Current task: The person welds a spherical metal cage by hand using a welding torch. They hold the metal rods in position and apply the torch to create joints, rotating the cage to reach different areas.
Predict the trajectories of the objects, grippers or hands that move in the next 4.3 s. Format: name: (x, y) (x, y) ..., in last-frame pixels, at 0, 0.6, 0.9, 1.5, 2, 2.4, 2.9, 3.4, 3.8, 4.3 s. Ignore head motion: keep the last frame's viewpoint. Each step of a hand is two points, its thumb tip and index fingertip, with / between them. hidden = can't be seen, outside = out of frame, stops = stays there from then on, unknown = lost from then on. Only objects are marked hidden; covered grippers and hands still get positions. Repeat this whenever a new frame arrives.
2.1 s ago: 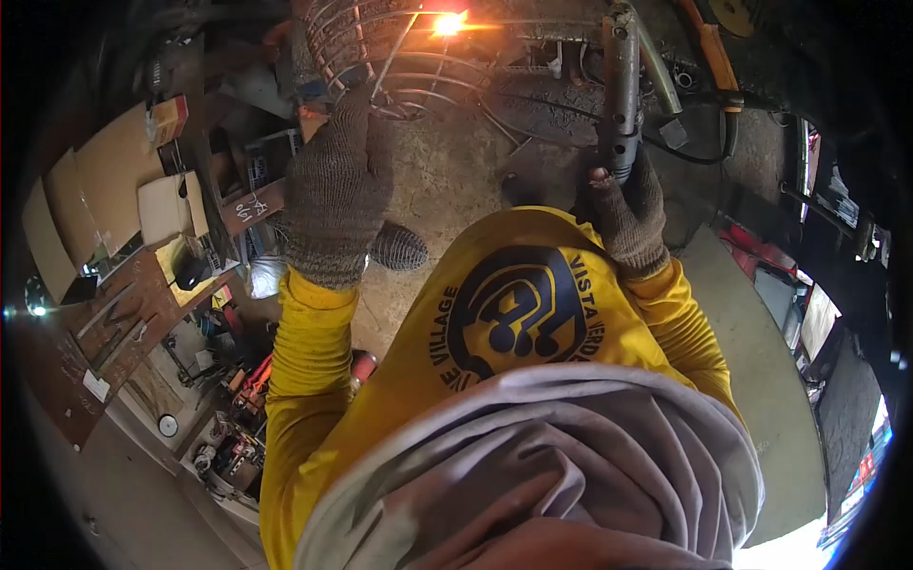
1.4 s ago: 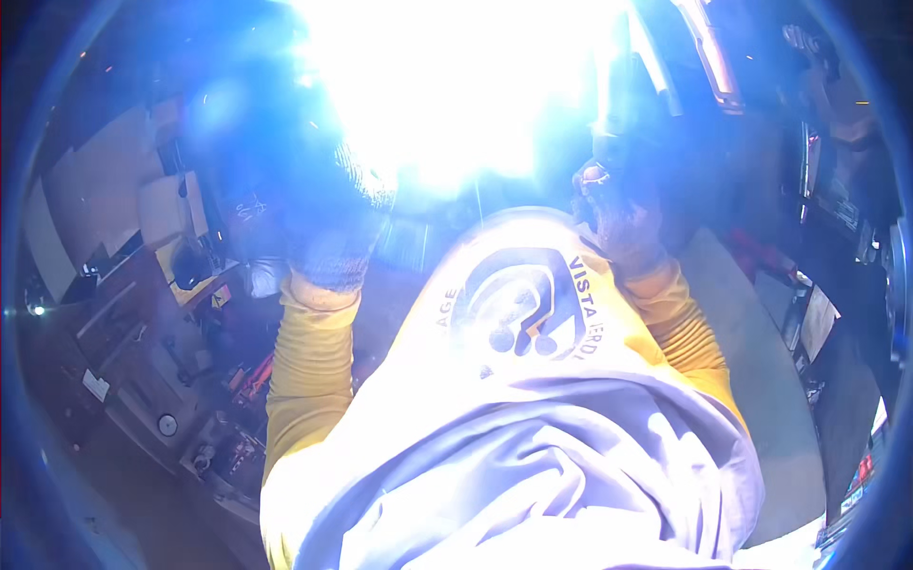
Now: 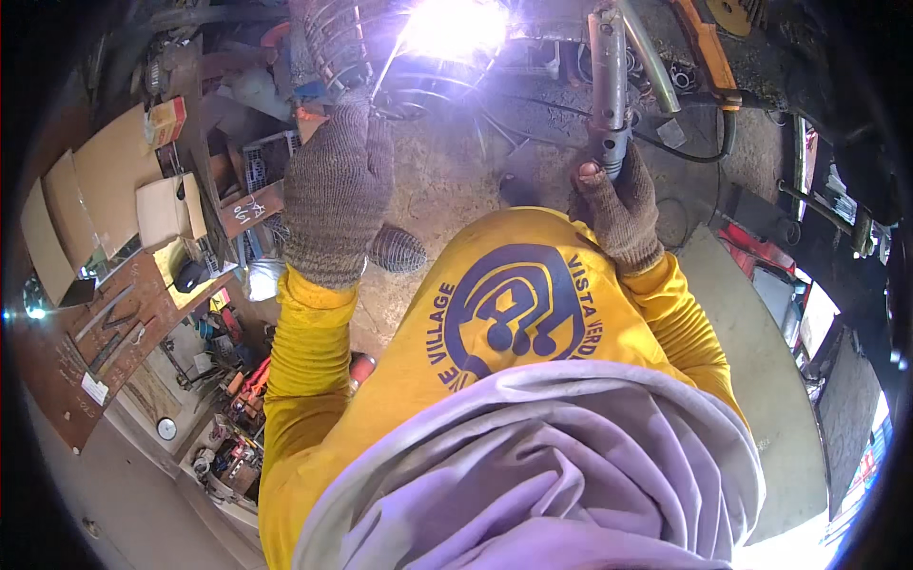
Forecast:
welding electrode holder: (611, 100) (656, 104) (831, 189) hidden (876, 230) (858, 218) (853, 247) stops
short metal rod: (389, 60) (390, 60) (400, 49) (399, 47) (406, 47) (407, 45) (400, 47) (405, 102) (452, 83) (453, 74)
left hand: (374, 127)/(363, 97) (377, 122)/(367, 96) (391, 109)/(378, 80) (384, 98)/(377, 76) (396, 104)/(387, 74) (398, 99)/(382, 70) (385, 104)/(373, 76) (374, 172)/(369, 138) (425, 152)/(413, 118) (426, 130)/(418, 97)
right hand: (586, 165)/(590, 136) (608, 166)/(624, 125) (777, 204)/(795, 172) unknown

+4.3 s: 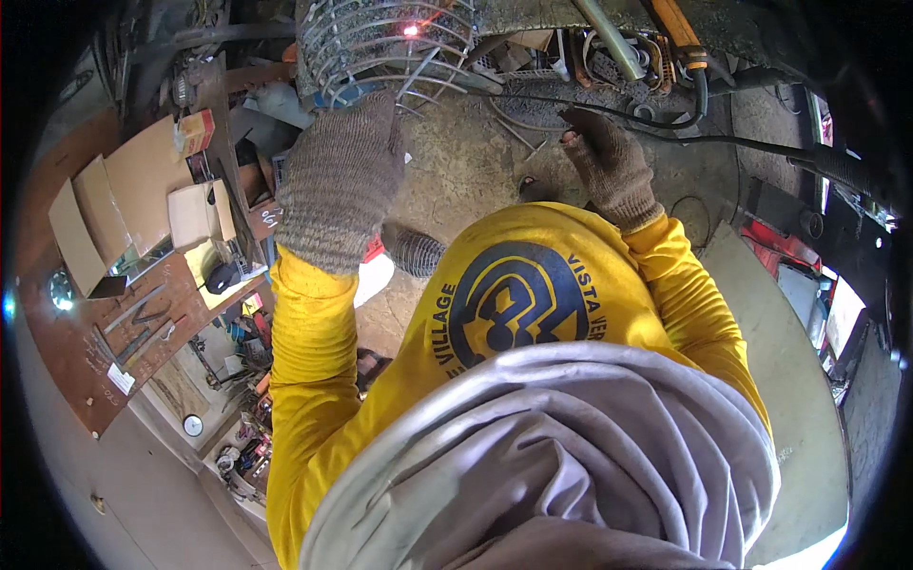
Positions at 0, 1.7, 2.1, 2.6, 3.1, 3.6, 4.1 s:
short metal rod: (417, 74) (448, 177) (434, 189) (438, 183) (443, 186) (470, 174) (371, 113)
left hand: (396, 126)/(388, 98) (422, 226)/(422, 202) (412, 226)/(414, 204) (421, 216)/(423, 195) (431, 215)/(430, 191) (444, 221)/(443, 196) (357, 182)/(346, 147)
right hand: (567, 136)/(568, 115) (532, 110)/(537, 110) (553, 141)/(559, 140) (558, 126)/(541, 134) (532, 87)/(519, 103) (531, 93)/(519, 111) (521, 100)/(510, 108)

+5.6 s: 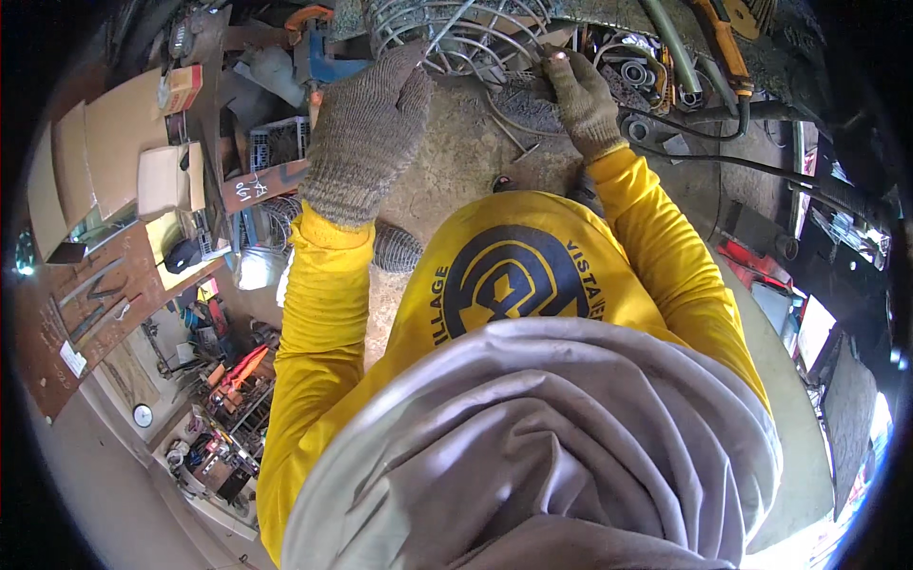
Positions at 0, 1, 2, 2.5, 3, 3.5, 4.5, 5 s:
short metal rod: (449, 26) (452, 27) (463, 20) (466, 19) (471, 14) (478, 10) (464, 6) (466, 11)
left hand: (420, 79)/(422, 47) (430, 81)/(425, 52) (444, 80)/(439, 48) (447, 71)/(444, 44) (456, 70)/(450, 43) (465, 59)/(460, 36) (449, 59)/(441, 39) (449, 60)/(443, 40)
right hand: (549, 60)/(542, 57) (540, 37)/(518, 44) (533, 39)/(512, 42) (568, 89)/(545, 108) (492, 67)/(508, 13) (579, 95)/(595, 70) (819, 156)/(821, 168) (879, 185)/(874, 178)

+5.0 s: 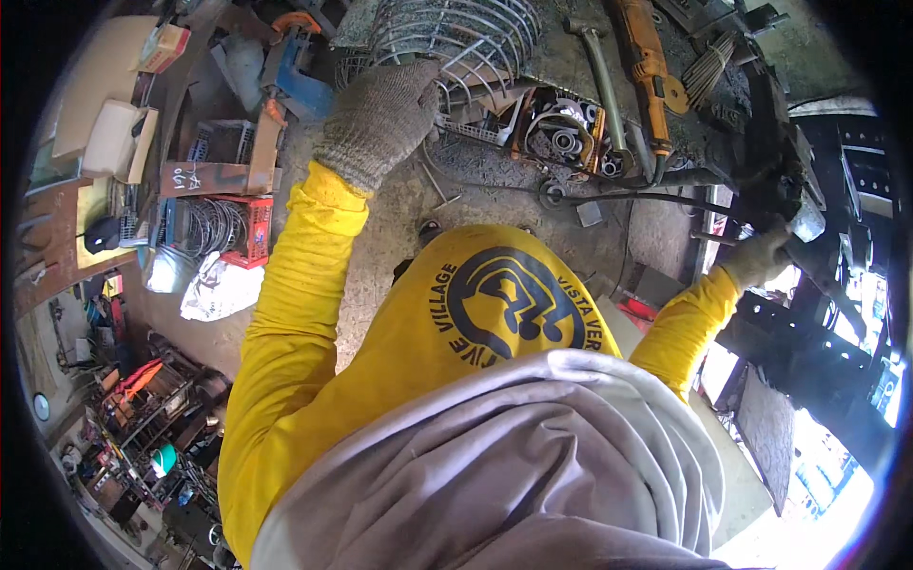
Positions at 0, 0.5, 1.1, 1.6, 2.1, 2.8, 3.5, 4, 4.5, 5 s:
welding electrode holder: (802, 256) (735, 198) (629, 126) (602, 109) (598, 105) (606, 112) (596, 109) (600, 135) (584, 133) (585, 127)
short metal rod: (464, 51) (458, 51) (456, 54) (449, 58) (447, 59) (443, 58) (438, 64) stops
left hand: (435, 88)/(435, 70) (431, 85)/(431, 68) (429, 90)/(426, 71) (420, 94)/(418, 76) (419, 92)/(416, 72) (418, 92)/(419, 70) (429, 90)/(434, 64) (418, 85)/(418, 62) stops
right hand: (784, 221)/(780, 219) (692, 213)/(690, 192) (580, 163)/(573, 161) (554, 161)/(553, 162) (553, 161)/(550, 161) (569, 166)/(569, 152) (537, 125)/(569, 118) (564, 158)/(575, 148) (553, 164)/(556, 156) (546, 163)/(549, 163)

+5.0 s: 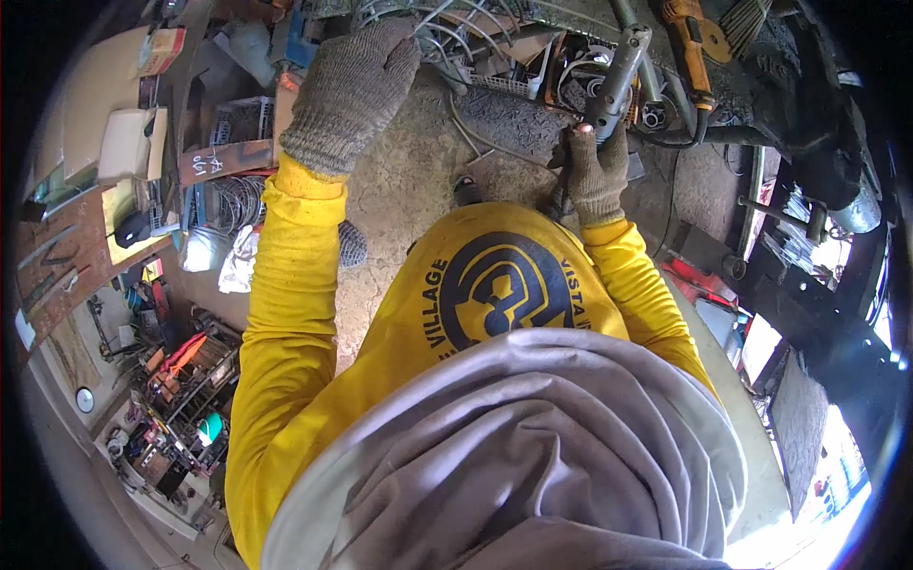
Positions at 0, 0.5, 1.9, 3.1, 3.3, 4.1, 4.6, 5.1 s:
welding electrode holder: (613, 88) (599, 86) (596, 86) (604, 83) (594, 86) (578, 76) (582, 79) (587, 83)
left hand: (415, 48)/(412, 26) (415, 50)/(414, 26) (409, 46)/(407, 27) (397, 52)/(404, 18) (400, 48)/(405, 22) (395, 53)/(395, 27) (389, 60)/(389, 29) (397, 49)/(399, 27)
right hand: (579, 122)/(583, 121) (566, 120)/(572, 115) (567, 120)/(567, 106) (574, 117)/(572, 102) (566, 117)/(563, 113) (554, 117)/(559, 91) (548, 124)/(558, 97) (559, 118)/(558, 107)

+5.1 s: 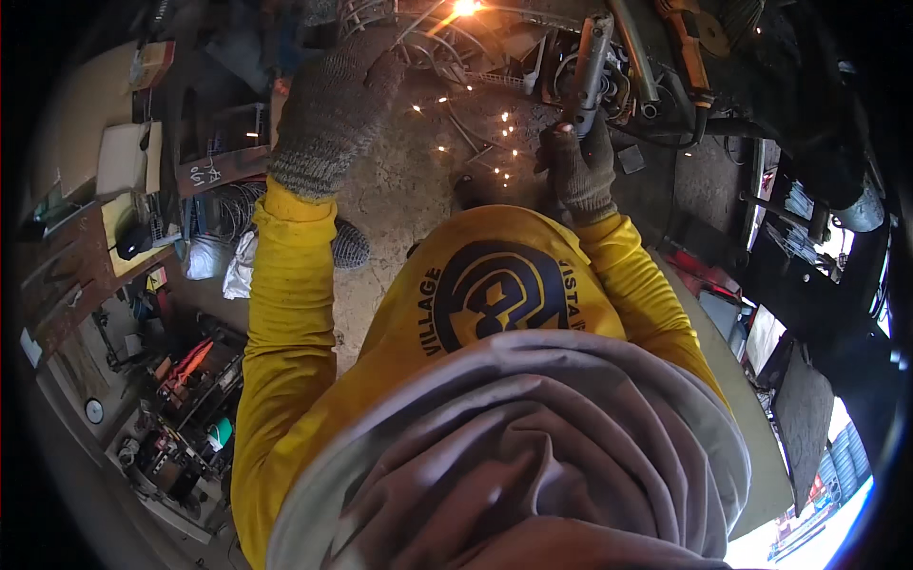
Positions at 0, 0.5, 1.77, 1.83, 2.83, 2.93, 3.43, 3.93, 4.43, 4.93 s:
welding electrode holder: (589, 85) hidden (573, 83) (572, 82) (627, 92) (631, 96) (630, 96) (651, 117) (590, 59) (359, 160)
short metal rod: (419, 21) hidden (418, 20) (417, 21) (419, 19) (419, 19) (419, 12) (421, 49) (483, 67) (371, 75)
left hand: (395, 59)/(396, 35) (391, 58)/(390, 24) (393, 63)/(391, 38) (394, 63)/(391, 37) (396, 61)/(397, 33) (398, 55)/(398, 28) (393, 49)/(390, 23) (386, 100)/(388, 70) (473, 123)/(466, 99) (393, 166)/(391, 139)
right hand: (563, 123)/(561, 111) (547, 128)/(558, 107) (545, 124)/(550, 109) (545, 123)/(548, 111) (578, 129)/(583, 112) (585, 130)/(587, 113) (594, 132)/(595, 116) (616, 146)/(621, 129) (578, 124)/(572, 77) (431, 204)/(421, 150)

